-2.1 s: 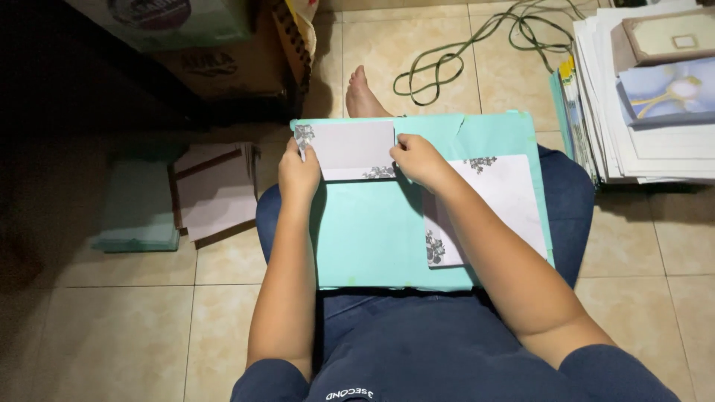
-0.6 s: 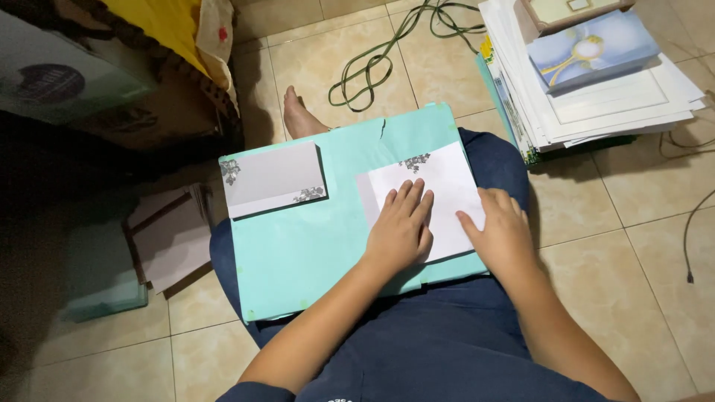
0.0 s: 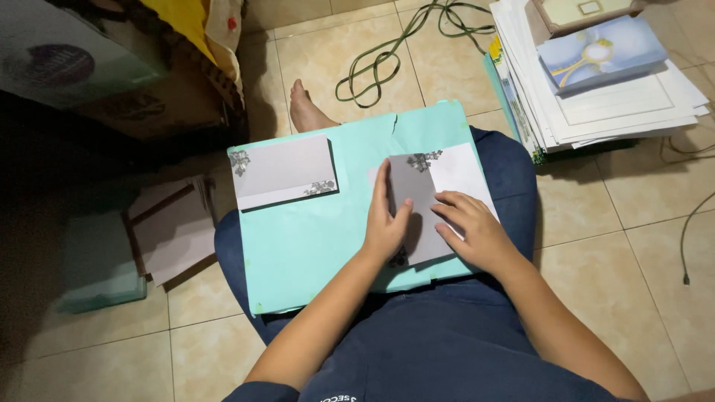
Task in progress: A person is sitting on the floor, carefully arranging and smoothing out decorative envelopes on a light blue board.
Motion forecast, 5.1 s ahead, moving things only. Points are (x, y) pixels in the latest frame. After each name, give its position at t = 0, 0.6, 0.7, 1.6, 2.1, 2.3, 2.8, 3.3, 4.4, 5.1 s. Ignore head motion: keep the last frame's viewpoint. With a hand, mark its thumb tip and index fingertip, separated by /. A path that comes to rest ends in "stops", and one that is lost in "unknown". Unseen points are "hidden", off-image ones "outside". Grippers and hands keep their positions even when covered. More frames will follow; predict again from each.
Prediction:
gray floral envelope: (416, 210) (409, 214) (409, 216) (408, 218) (408, 216) (408, 216) (410, 217) (407, 220) (397, 228) (314, 260)
left hand: (409, 202)/(387, 161) (420, 194)/(418, 161) (419, 194)/(418, 162) (416, 193)/(412, 160) (415, 193)/(412, 159) (416, 191)/(412, 159) (421, 187)/(413, 158) (423, 197)/(415, 164) (436, 275)/(431, 227) (364, 319)/(357, 258)
right hand: (437, 226)/(432, 210) (437, 198)/(424, 170) (436, 192)/(422, 164) (446, 237)/(430, 207) (440, 231)/(426, 202) (444, 226)/(431, 197) (450, 236)/(437, 205) (444, 235)/(434, 204) (450, 206)/(449, 202) (444, 209)/(445, 203)

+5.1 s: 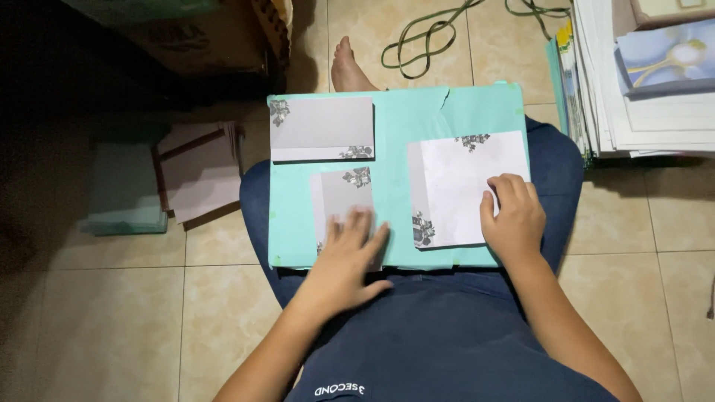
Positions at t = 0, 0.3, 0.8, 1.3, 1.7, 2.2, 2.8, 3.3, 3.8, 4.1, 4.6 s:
gray floral envelope: (467, 190) (467, 190) (473, 185) (476, 189) (454, 192) (445, 192) stops
left hand: (383, 288)/(386, 226) (473, 207)/(483, 173) (479, 199)/(470, 164) (483, 189)/(473, 162) (446, 187)/(435, 139) (452, 170)/(460, 135) (453, 176)/(458, 136) (452, 171)/(457, 132) (457, 167)/(458, 132) (461, 165)/(458, 132) (467, 187)/(469, 152)
right hand: (486, 191)/(489, 185) (481, 211)/(489, 185) (514, 197)/(531, 173) (533, 220)/(520, 181) (471, 210)/(475, 176) (470, 193)/(466, 157) (473, 167)/(465, 133) (476, 183)/(467, 150) (479, 218)/(463, 187) (471, 169)/(464, 136) (476, 191)/(472, 158)

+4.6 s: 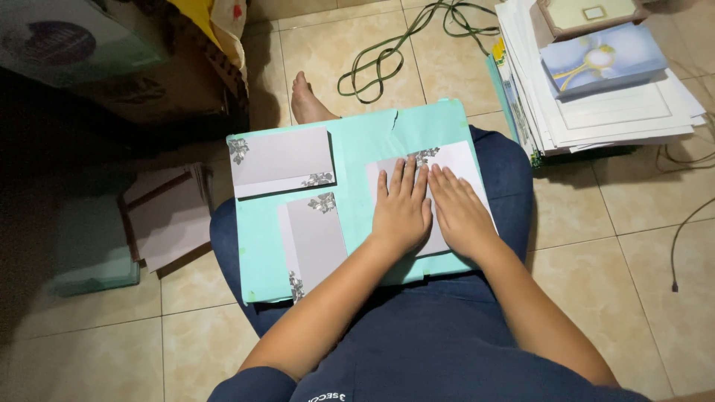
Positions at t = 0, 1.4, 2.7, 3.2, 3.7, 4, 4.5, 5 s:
gray floral envelope: (409, 209) (407, 209) (412, 211) (352, 235) (316, 245) (309, 244) stops
left hand: (428, 199)/(426, 168) (418, 177)/(412, 147) (438, 272)/(445, 209) (380, 274)/(399, 251) (349, 284)/(359, 261) (418, 251)/(420, 217) (436, 206)/(429, 173) (442, 189)/(432, 168)
right hand: (437, 202)/(428, 173) (442, 218)/(432, 188) (468, 192)/(445, 194) (463, 195)/(445, 197) (459, 195)/(446, 198) (454, 199)/(442, 195) (456, 214)/(485, 191) (455, 216)/(446, 203)

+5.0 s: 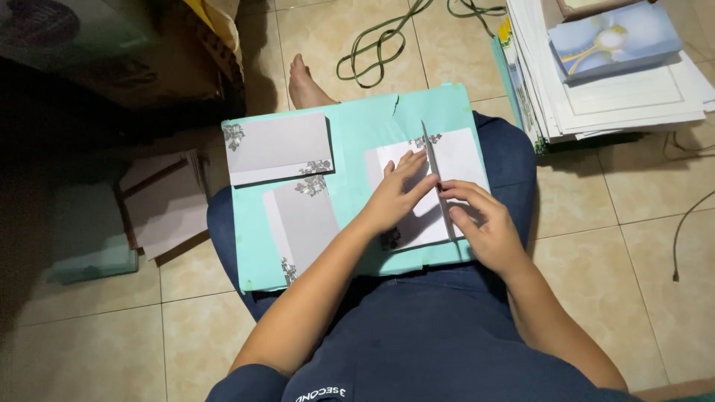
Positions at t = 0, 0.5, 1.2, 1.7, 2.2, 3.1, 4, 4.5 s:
gray floral envelope: (427, 190) (406, 193) (407, 200) stops
left hand: (437, 178)/(427, 157) (387, 182)/(377, 147) (410, 176)/(411, 144) (411, 175)/(410, 142) (411, 174)/(408, 142) (410, 172)/(407, 139) (412, 165)/(408, 133) (421, 217)/(416, 178)
right hand: (449, 207)/(440, 193) (430, 207)/(422, 176) (436, 189)/(421, 156) (442, 207)/(430, 174) (443, 228)/(435, 194) (428, 171)/(411, 143) (439, 214)/(428, 182) (430, 174)/(418, 143)

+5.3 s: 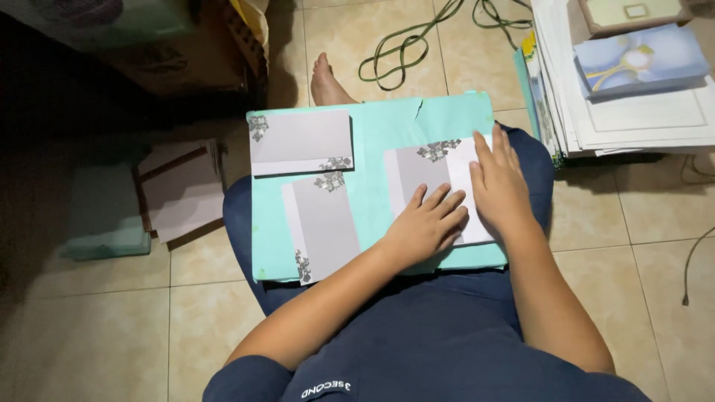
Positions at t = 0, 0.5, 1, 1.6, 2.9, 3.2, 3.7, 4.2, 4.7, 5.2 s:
gray floral envelope: (425, 198) (389, 201) (333, 225) (327, 225) (324, 227) (318, 222) (314, 217) stops
gray floral envelope: hidden (449, 190) (449, 190) (449, 190) (446, 191) (443, 189) (434, 188) (426, 192) (418, 192) (415, 194)
left hand: (456, 234)/(468, 204) (409, 250)/(435, 227) (355, 275)/(368, 239) (350, 238)/(344, 211) (363, 278)/(368, 240) (377, 264)/(379, 233) (444, 210)/(440, 173) (431, 182)/(433, 167) (415, 183)/(415, 159) (428, 171)/(428, 136)
right hand: (474, 165)/(476, 135) (468, 180)/(476, 154) (497, 183)/(519, 166) (484, 177)/(495, 163) (482, 178)/(506, 156) (465, 176)/(492, 155) (466, 190)/(489, 172) (452, 194)/(437, 184) (441, 210)/(428, 180) (453, 206)/(434, 176)

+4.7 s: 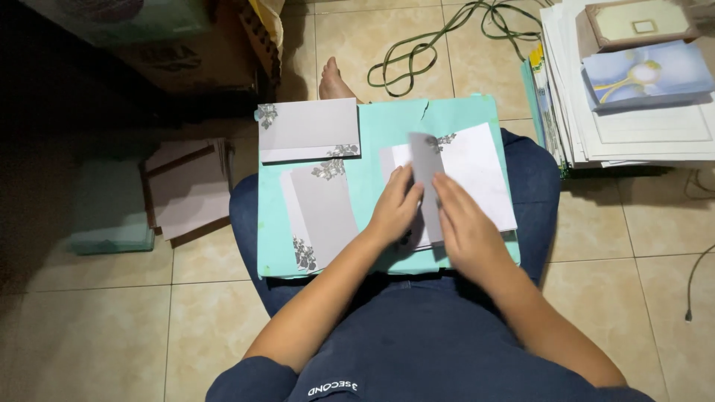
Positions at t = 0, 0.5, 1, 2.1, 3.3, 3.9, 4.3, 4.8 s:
left hand: (419, 185)/(420, 162) (431, 174)/(432, 140) (426, 171)/(423, 138) (430, 164)/(424, 137) (432, 167)/(426, 138) (432, 165)/(426, 137) stops
right hand: (445, 211)/(432, 180) (455, 209)/(437, 178) (452, 211)/(439, 182) (442, 169)/(436, 140) unknown

